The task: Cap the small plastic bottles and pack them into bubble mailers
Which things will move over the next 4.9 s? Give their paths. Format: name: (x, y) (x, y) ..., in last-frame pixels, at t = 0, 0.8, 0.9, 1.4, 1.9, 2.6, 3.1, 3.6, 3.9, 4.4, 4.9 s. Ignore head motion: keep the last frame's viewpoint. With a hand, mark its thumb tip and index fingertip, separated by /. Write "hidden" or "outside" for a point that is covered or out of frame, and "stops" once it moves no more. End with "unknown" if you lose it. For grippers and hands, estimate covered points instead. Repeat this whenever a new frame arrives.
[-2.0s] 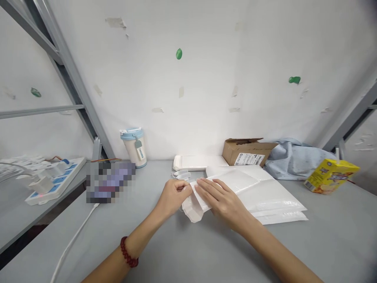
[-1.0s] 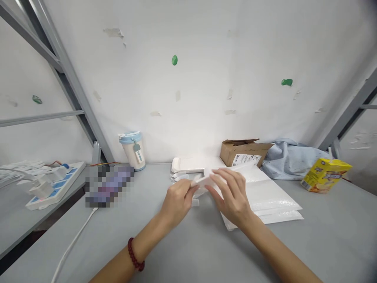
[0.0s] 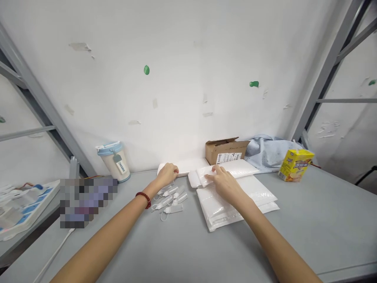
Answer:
white bubble mailer: (184, 166) (183, 166) (186, 169) (191, 178) (195, 192) (214, 188) (223, 187) (215, 193) (210, 197) (219, 189) (215, 194)
small clear plastic bottle: (175, 209) (175, 209) (175, 209) (175, 209) (175, 209) (175, 209) (175, 211) (161, 199) hidden hidden hidden
small clear plastic bottle: (166, 202) (166, 202) (166, 202) (166, 202) (166, 202) (166, 202) (166, 202) (165, 202) (165, 203) (165, 203) (165, 194)
left hand: (178, 174)/(179, 175) (168, 171)/(171, 173) (169, 179)/(173, 181) (152, 181)/(155, 177) (159, 196)/(165, 185) (164, 194)/(165, 201) (164, 216)/(163, 222) (160, 197)/(161, 202) (167, 202)/(177, 201) (157, 211)/(156, 215) (156, 199)/(161, 198)
right hand: (221, 181)/(206, 179) (196, 186)/(186, 175) (193, 189)/(180, 178) (197, 187)/(190, 190) (178, 210)/(173, 196) (193, 195)/(184, 183) (197, 188)/(192, 178) (190, 196)/(184, 187) (185, 202)/(177, 195) (193, 188)/(188, 179) (190, 194)/(184, 186)

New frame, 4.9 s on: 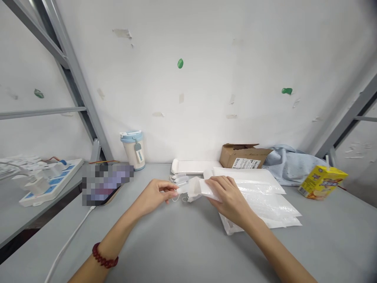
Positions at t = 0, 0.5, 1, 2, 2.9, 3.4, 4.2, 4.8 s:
white bubble mailer: (236, 198) (229, 198) hidden (239, 195) (289, 187) (278, 190) stops
white bubble mailer: (195, 167) (195, 167) (195, 167) (195, 167) (195, 167) (195, 167) (195, 167) (202, 159)
left hand: (178, 193)/(181, 192) (192, 205)/(203, 210) (180, 183)/(182, 184) (186, 186)/(185, 200) (232, 187)/(227, 202) (190, 172)/(191, 175) (189, 168)/(189, 170) (185, 161)/(187, 164)
right hand: (211, 193)/(205, 184) (206, 201)/(197, 194) (211, 192)/(205, 182) (206, 203)/(193, 188) (236, 173)/(234, 176) (236, 179)/(231, 179) (236, 178)/(230, 179) (225, 177)/(226, 172)

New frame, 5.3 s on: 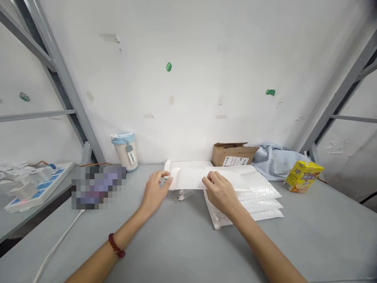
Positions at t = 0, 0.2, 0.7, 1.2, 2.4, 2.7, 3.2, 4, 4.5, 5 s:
white bubble mailer: (201, 176) (202, 181) (221, 188) (235, 187) (234, 187) (231, 187) (220, 192) (231, 188) (234, 185) (230, 187)
small clear plastic bottle: hidden hidden hidden (184, 191) (179, 185) (180, 185) hidden hidden hidden hidden
small clear plastic bottle: (186, 195) (186, 195) (186, 195) (186, 195) (186, 195) (186, 195) (186, 195) (186, 195) (184, 189) (179, 182)
left hand: (173, 179)/(172, 178) (174, 182)/(176, 179) (185, 191)/(183, 198) (183, 201)/(181, 201) (178, 190)/(174, 197) (174, 183)/(171, 191) (184, 192)/(188, 192) (184, 198)/(181, 203) (179, 197)/(177, 203) (173, 181)/(171, 190)
right hand: (214, 185)/(206, 188) (207, 192)/(198, 189) (200, 199)/(187, 180) (212, 184)/(207, 173) (209, 185)/(206, 172) (207, 185)/(204, 174) (197, 193)/(192, 183) (210, 185)/(205, 174) (214, 183)/(208, 172) (209, 185)/(205, 176)

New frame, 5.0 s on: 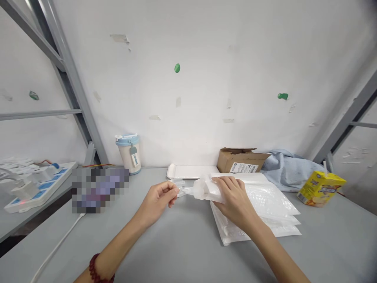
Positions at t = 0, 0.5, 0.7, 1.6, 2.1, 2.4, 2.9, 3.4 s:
white bubble mailer: (240, 197) (233, 201) (231, 201) (226, 204) (232, 194) (236, 192) (259, 177) (249, 186)
left hand: (179, 188)/(176, 198) (189, 211)/(181, 224) (186, 203)/(183, 217) (196, 212)/(193, 215) (186, 196)/(192, 191) (193, 202)/(201, 189) (226, 176)/(220, 186) (194, 175)/(193, 173)
right hand: (217, 193)/(212, 182) (206, 207)/(196, 199) (207, 203)/(199, 195) (208, 220)/(190, 201) (210, 198)/(198, 193) (210, 195)/(201, 194) (238, 176)/(243, 162) (233, 177)/(234, 177)

